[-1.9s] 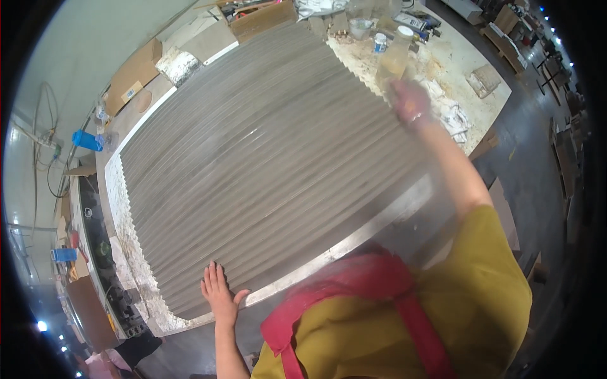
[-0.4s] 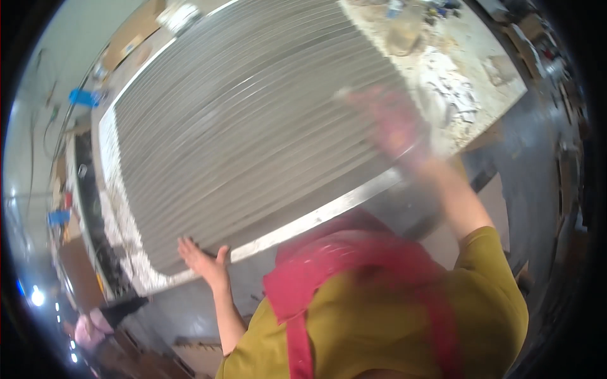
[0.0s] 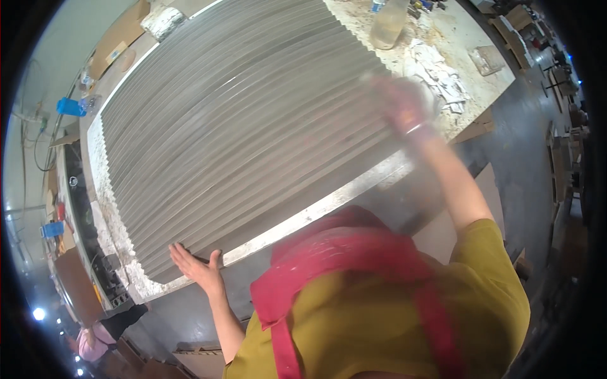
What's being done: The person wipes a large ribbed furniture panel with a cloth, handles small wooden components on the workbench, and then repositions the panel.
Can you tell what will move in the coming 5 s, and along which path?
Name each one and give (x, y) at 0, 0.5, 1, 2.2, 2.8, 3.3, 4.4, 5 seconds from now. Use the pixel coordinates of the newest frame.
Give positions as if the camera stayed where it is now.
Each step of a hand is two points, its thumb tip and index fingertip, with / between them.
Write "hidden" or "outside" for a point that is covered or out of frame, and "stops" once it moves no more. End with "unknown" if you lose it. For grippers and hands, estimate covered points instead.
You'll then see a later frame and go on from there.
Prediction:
small folded grey wiping cloth: (369, 80) (422, 88) (403, 104) (304, 137) (223, 201) (176, 239) (221, 119) (185, 110)
left hand: (219, 249)/(176, 244) (216, 247)/(174, 240) (216, 246)/(175, 239) (188, 264)/(151, 250) (191, 261)/(155, 247) (186, 263)/(154, 250) (183, 266)/(150, 256) (127, 219)/(109, 213)
right hand: (370, 104)/(363, 88) (422, 100)/(418, 91) (424, 123)/(416, 110) (315, 165)/(308, 148) (254, 197)/(250, 181) (199, 228)/(189, 214) (218, 146)/(206, 133) (204, 118)/(200, 104)

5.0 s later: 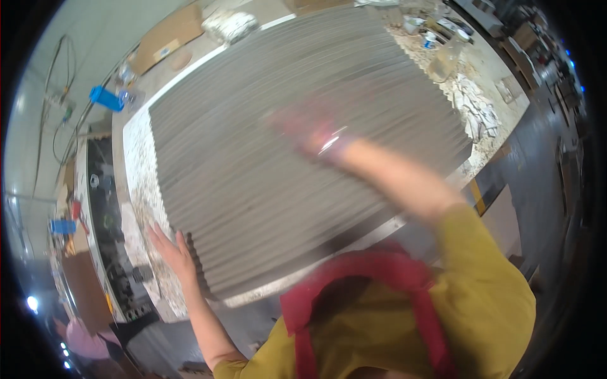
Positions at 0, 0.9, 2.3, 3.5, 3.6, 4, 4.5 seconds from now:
small folded grey wiping cloth: (269, 118) (403, 46) hidden (388, 27) (390, 24) (322, 29) (349, 24)
right hand: (291, 129)/(285, 114) (400, 57)/(396, 50) (306, 76)/(302, 73) (390, 29)/(388, 28) (393, 29)/(392, 28) (332, 38)/(325, 35) (352, 31)/(349, 30)

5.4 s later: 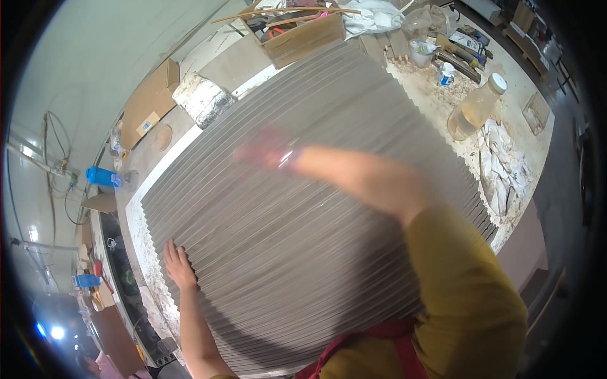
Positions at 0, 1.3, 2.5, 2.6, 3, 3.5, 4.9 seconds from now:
small folded grey wiping cloth: (237, 154) (200, 177) (351, 33) (280, 63) (333, 33) (206, 125) (239, 104)
right hand: (249, 155)/(253, 146) (210, 178)/(209, 173) (349, 39)/(349, 37) (298, 60)/(299, 57) (334, 37)/(329, 36) (219, 129)/(222, 127) (234, 112)/(239, 109)

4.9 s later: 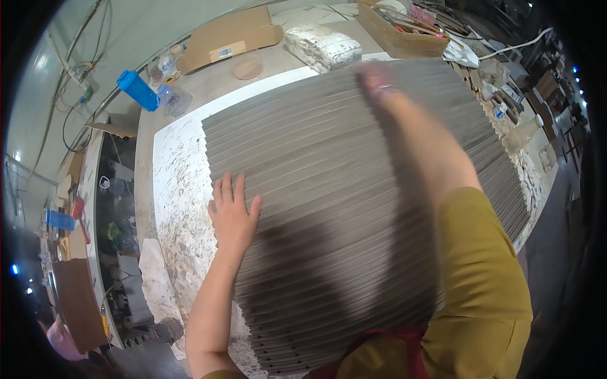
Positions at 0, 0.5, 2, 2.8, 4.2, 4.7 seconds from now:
small folded grey wiping cloth: (361, 68) (384, 87) (169, 154) (350, 76) (341, 68) (198, 140)
left hand: (253, 200)/(238, 179) (254, 199)/(239, 178) (262, 197)/(241, 175) (242, 216)/(220, 195) (231, 232)/(214, 209) (238, 224)/(219, 203)
right hand: (356, 73)/(356, 73) (378, 93)/(375, 92) (192, 149)/(191, 138) (333, 91)/(337, 83) (351, 73)/(352, 69) (210, 137)/(213, 130)

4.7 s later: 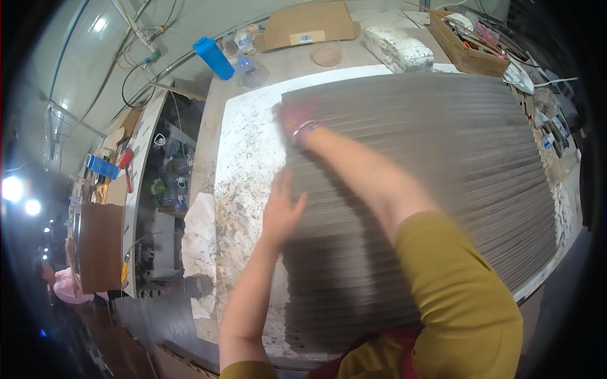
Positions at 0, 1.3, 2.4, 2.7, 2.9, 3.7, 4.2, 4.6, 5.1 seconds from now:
small folded grey wiping cloth: (278, 111) (332, 110) (280, 130) (265, 138) (359, 124) (376, 146) (382, 153) (420, 113) (311, 138)
left hand: (305, 194)/(290, 170) (269, 212)/(256, 193) (268, 210)/(255, 193) (270, 207)/(258, 190) (267, 210)/(255, 194) (271, 208)/(260, 190) (267, 207)/(257, 190) (269, 208)/(260, 191) (263, 210)/(252, 193)
right hand: (292, 110)/(293, 105) (335, 117)/(337, 110) (284, 139)/(290, 136) (278, 145)/(279, 138) (354, 134)/(354, 128) (368, 165)/(370, 154) (380, 171)/(378, 160) (400, 124)/(402, 117) (339, 144)/(343, 133)

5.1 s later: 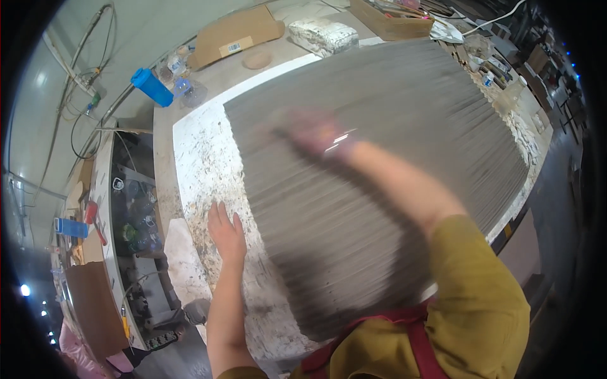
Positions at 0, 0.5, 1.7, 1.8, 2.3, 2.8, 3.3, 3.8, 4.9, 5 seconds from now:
small folded grey wiping cloth: (265, 133) (226, 201) (269, 138) (230, 165) (210, 196) (271, 193) (266, 161) (388, 148) hidden hidden
left hand: (237, 215)/(222, 202) (230, 216)/(215, 205) (281, 273)/(263, 258) (279, 274)/(262, 259) (276, 274)/(259, 258) (275, 270)/(259, 255) (279, 271)/(261, 255) (278, 271)/(259, 255) (423, 165)/(405, 155) (425, 158)/(405, 148)
right hand: (292, 131)/(293, 120) (259, 195)/(251, 185) (277, 151)/(276, 145) (245, 170)/(244, 163) (231, 196)/(228, 187) (285, 204)/(289, 196) (274, 174)/(274, 164) (383, 167)/(382, 156) (483, 191)/(483, 171) (490, 192)/(489, 174)

